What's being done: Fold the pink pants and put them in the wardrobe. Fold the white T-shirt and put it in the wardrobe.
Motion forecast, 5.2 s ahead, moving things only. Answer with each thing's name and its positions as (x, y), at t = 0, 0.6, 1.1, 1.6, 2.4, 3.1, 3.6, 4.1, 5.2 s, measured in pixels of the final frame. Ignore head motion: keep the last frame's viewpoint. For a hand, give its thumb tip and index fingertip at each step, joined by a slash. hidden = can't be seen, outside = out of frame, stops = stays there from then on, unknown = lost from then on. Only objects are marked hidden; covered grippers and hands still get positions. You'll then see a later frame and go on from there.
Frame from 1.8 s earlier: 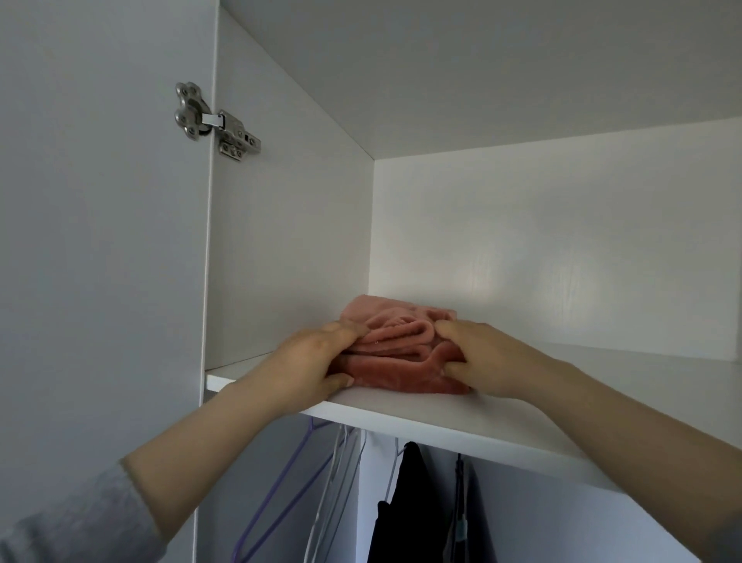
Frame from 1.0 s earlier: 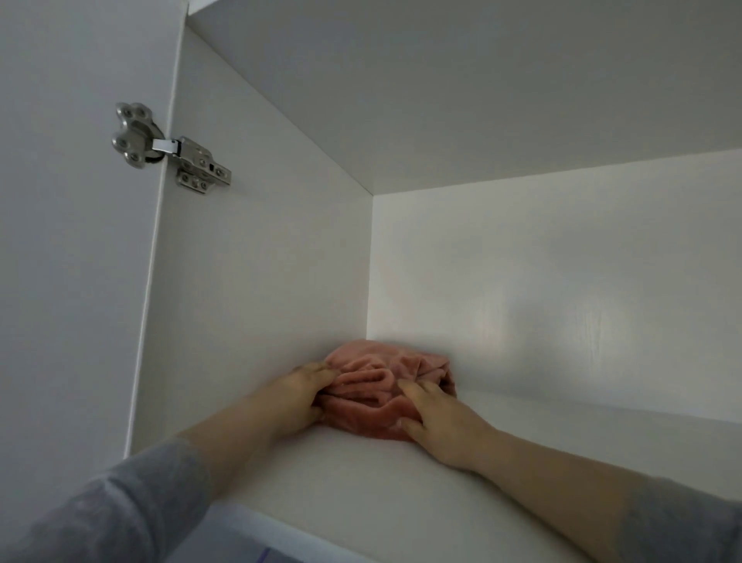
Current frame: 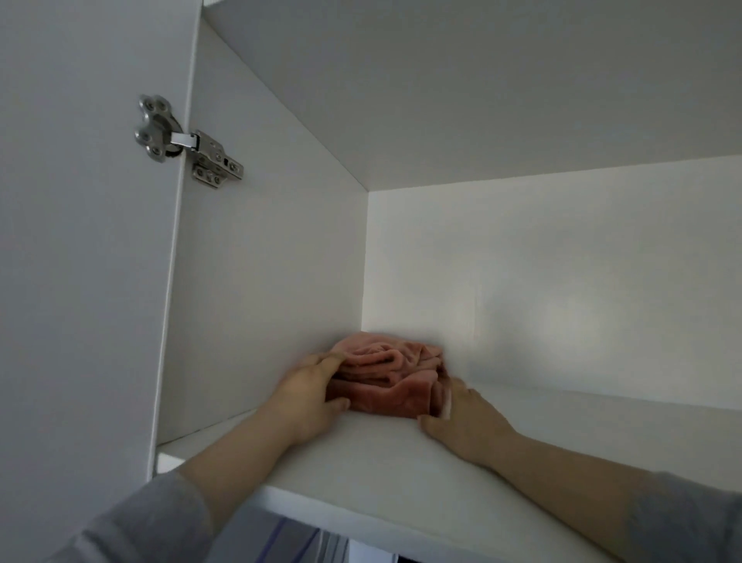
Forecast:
folded pink fleece clothes: (388, 374) (338, 386) (338, 386) hidden hidden hidden hidden hidden hidden
left hand: (348, 399)/(344, 348) (360, 485)/(355, 506) unknown
right hand: (417, 415)/(447, 374) (446, 532)/outside unknown

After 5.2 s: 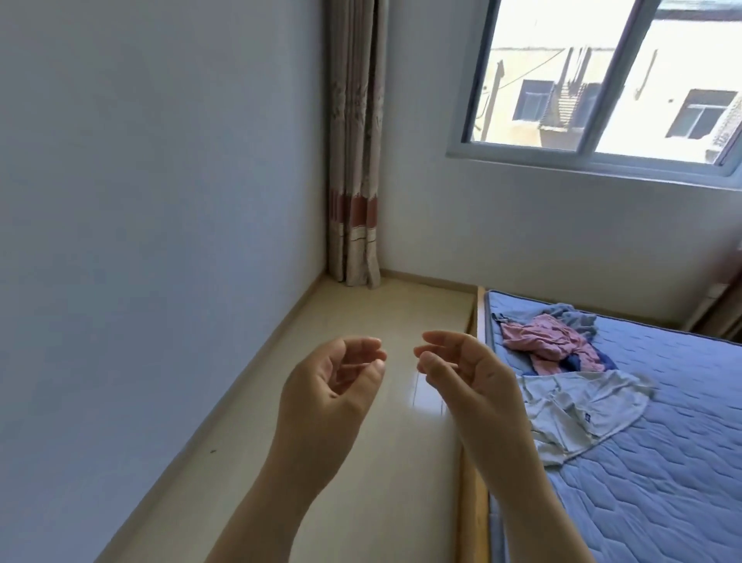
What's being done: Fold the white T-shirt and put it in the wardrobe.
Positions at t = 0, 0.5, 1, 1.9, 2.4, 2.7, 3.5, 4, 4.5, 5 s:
white T-shirt: (576, 409) (576, 409) (576, 409) (576, 409) (576, 409) (576, 409) (576, 409) (573, 396) (591, 369) (677, 336)
left hand: (380, 363)/(385, 348) (458, 282)/(465, 273) (463, 243)/(468, 237) (520, 273)/(525, 270) (530, 290)/(532, 293) (540, 303)/(542, 304) (540, 345)/(538, 346) (539, 352)/(538, 352) (571, 337)/(571, 336) (637, 286)/(640, 287)
right hand: (421, 358)/(422, 337) (496, 290)/(498, 281) (502, 266)/(504, 261) (566, 302)/(565, 302) (548, 337)/(544, 338) (549, 357)/(546, 351) (524, 398)/(525, 396) (525, 397)/(526, 395) (594, 379)/(590, 373) (724, 276)/(722, 287)

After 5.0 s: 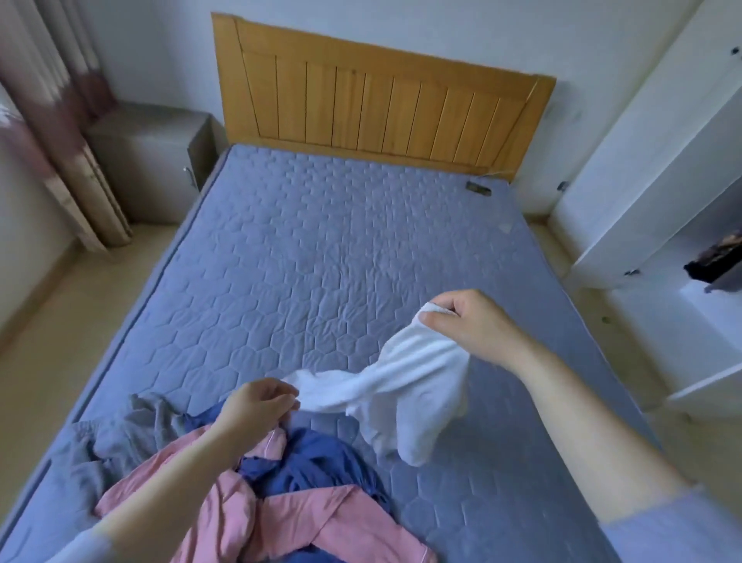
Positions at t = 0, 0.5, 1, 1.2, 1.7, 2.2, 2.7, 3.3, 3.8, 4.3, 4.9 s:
white T-shirt: (406, 383) (415, 326) (435, 313) (432, 321) (444, 322) (418, 303) (373, 298) (369, 300) (389, 298) (378, 327) (372, 331)
left hand: (288, 403)/(296, 400) (301, 277)/(312, 279) (392, 240)/(396, 210) (429, 295)/(416, 300) (419, 312)/(411, 306) (298, 181)/(305, 163) (290, 61)/(282, 74) (257, 52)/(288, 69) (279, 44)/(288, 87) (284, 97)/(293, 117) (278, 133)/(250, 154)
right hand: (422, 312)/(439, 326) (424, 121)/(495, 115) outside outside outside outside (535, 192)/(557, 208) (553, 101)/(583, 127) (581, 70)/(534, 103) (579, 213)/(565, 212) (557, 173)/(565, 198)

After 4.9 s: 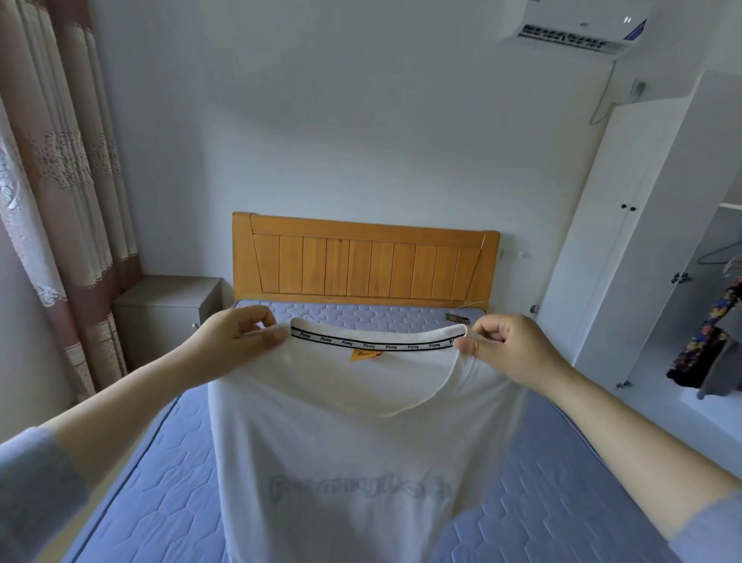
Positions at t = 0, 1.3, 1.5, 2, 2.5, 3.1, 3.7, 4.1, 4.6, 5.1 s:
white T-shirt: (359, 470) outside outside outside outside outside outside outside (488, 549) outside
left hand: (287, 328)/(269, 340) (266, 407)/(227, 442) (266, 414)/(222, 455) (293, 527)/outside outside outside (445, 549)/outside (429, 481)/(413, 512) (420, 465)/(403, 490) (405, 499)/(394, 491)
right hand: (454, 341)/(472, 352) (495, 422)/(530, 442) (501, 421)/(537, 443) (637, 536)/outside outside outside (646, 541)/(689, 559) (567, 477)/(592, 487) (517, 468)/(535, 475) (502, 503)/(503, 494)

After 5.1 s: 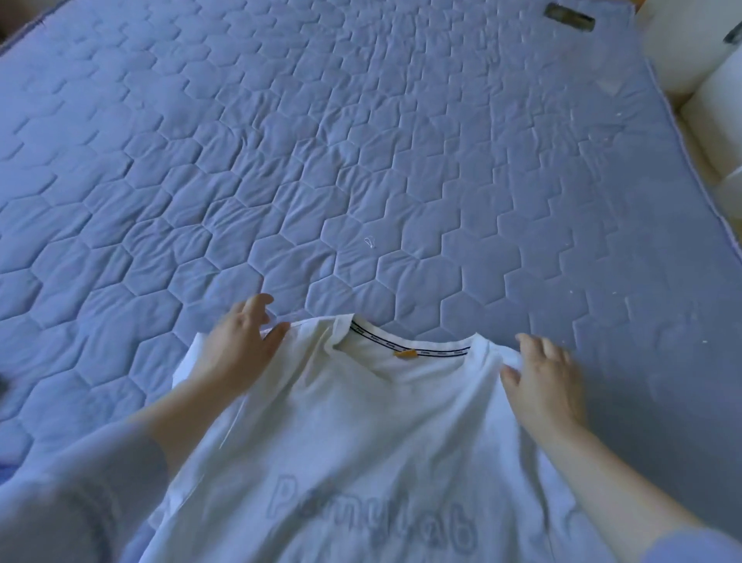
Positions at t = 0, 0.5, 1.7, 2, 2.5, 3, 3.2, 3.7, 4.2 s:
white T-shirt: (371, 482) (385, 490) (343, 476) (340, 478) (323, 477) (322, 487) (329, 498) (401, 515) (397, 513)
left hand: (284, 322)/(271, 301) (175, 377)/(176, 403) (103, 449)/(99, 456) (135, 464)/(133, 463) (98, 467)/(102, 465) (72, 484)/(57, 490) (90, 521)/(75, 523) outside/(179, 537) (162, 547)/(148, 554)
right hand: (509, 369)/(519, 350) (348, 416)/(341, 389) (171, 359)/(235, 359) (181, 353)/(193, 356) (130, 342)/(127, 337) (124, 327)/(125, 332) (165, 305)/(178, 327) (316, 405)/(344, 397) (337, 401)/(340, 381)

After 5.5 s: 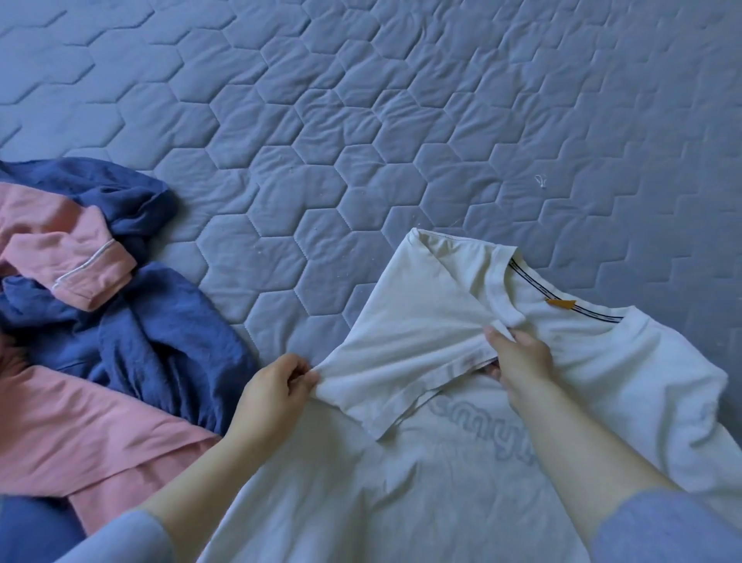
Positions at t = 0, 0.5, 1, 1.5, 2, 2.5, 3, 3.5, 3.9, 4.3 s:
white T-shirt: (481, 441) (474, 452) (459, 457) (459, 457) (460, 448) (481, 447) (474, 448) (504, 465) (478, 447) (476, 443)
left hand: (313, 371)/(308, 382) (328, 374)/(313, 376) (446, 420)/(445, 422) (664, 441)/(663, 428) (703, 429)/(694, 415) outside outside/(724, 422) outside (734, 414)/(732, 415) (741, 416)/outside
right hand: (484, 331)/(480, 334) (392, 402)/(397, 405) (562, 475)/(563, 473) outside (734, 492)/(727, 475) outside outside/(739, 525) outside outside/(739, 538) outside

